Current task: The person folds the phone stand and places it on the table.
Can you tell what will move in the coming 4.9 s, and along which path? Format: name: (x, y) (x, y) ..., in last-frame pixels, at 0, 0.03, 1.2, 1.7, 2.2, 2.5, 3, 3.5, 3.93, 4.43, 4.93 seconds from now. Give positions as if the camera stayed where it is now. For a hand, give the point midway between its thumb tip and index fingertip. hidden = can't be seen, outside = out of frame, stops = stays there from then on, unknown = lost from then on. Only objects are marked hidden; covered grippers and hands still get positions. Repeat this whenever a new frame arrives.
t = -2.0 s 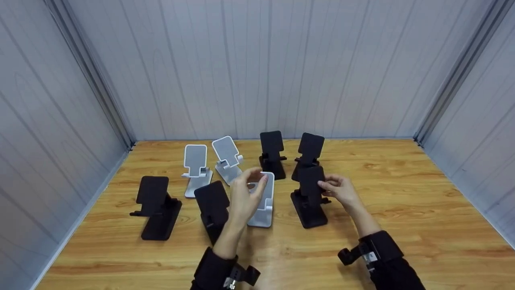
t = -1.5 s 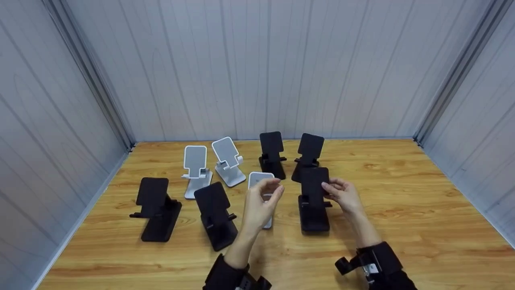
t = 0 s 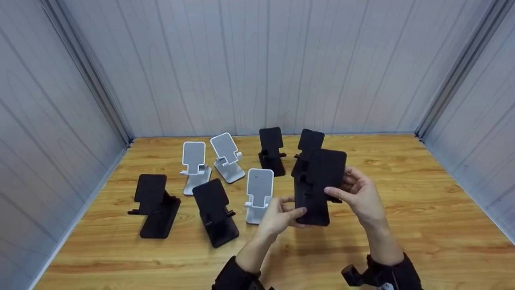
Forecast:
black phone stand: (319, 185) (319, 185) (316, 188) (320, 193) (323, 196) (322, 197) (316, 199) (310, 201) (308, 199) stops
left hand: (304, 204) (303, 204) (303, 204) (308, 208) (311, 212) (310, 212) (308, 210) (303, 206) (300, 205) (300, 202) (300, 199)
right hand: (323, 179) (323, 179) (323, 175) (327, 172) (346, 163) (342, 165) (337, 174) (328, 192) (324, 206) (316, 216) unknown

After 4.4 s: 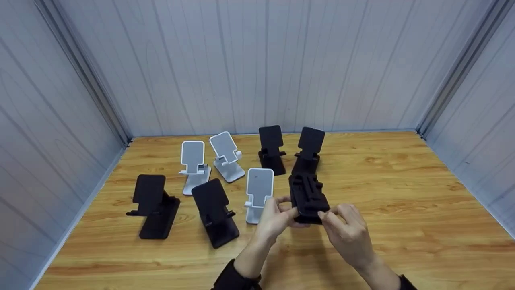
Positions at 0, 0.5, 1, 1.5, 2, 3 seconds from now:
black phone stand: (309, 198) (312, 196) (313, 196) stops

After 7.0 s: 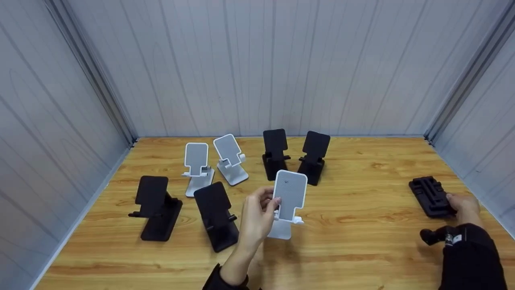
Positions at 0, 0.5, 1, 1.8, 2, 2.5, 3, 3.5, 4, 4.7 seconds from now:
white phone stand: (287, 205) (288, 205) (289, 204) (298, 203) (300, 203) (303, 203) (304, 205) (302, 208) (296, 211) (295, 214)
left hand: (277, 195) (279, 195) (279, 193) (286, 194) (287, 194) (291, 196) (295, 202) (293, 202) (285, 197) (281, 189)

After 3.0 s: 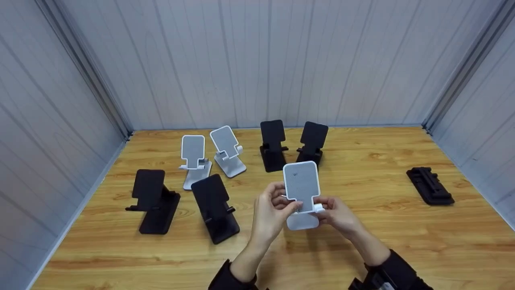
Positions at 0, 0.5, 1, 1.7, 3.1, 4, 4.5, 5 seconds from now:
white phone stand: (302, 196) (300, 199) (294, 202) (293, 205) (308, 196) (311, 192) stops
left hand: (294, 193) (291, 194) (283, 189) (279, 181) (295, 200) (302, 202) (304, 192) (302, 196)
right hand: (304, 209) (302, 210) (297, 214) (296, 214) (311, 198) (316, 189) stops

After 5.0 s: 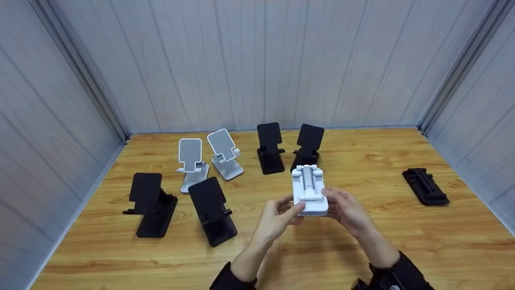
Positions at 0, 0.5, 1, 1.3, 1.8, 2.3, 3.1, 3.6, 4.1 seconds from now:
white phone stand: (309, 190) (309, 191) (316, 196) (328, 195) (366, 187) (388, 183) stops
black phone stand: (212, 211) (212, 211) (212, 211) (212, 211) (212, 211) (212, 211) (213, 211) (214, 210) (237, 203)
left hand: (298, 198) (297, 202) (307, 207) (306, 207) (261, 191) (200, 186) (199, 201) (201, 199) (222, 190)
right hand: (315, 190) (311, 192) (323, 197) (337, 195) (377, 184) (401, 179) (404, 181) (405, 184) unknown

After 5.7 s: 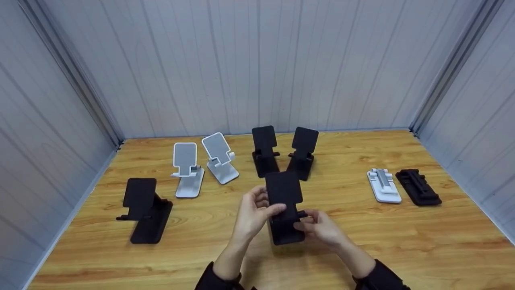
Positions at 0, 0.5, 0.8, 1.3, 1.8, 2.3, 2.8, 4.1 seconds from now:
left hand: (278, 197) (277, 200) (277, 199) (274, 196) (269, 192) (266, 182) (265, 184) (279, 196)
right hand: (289, 220) (290, 221) (290, 221) (289, 221) (286, 225) (287, 225) (287, 224) (297, 211)

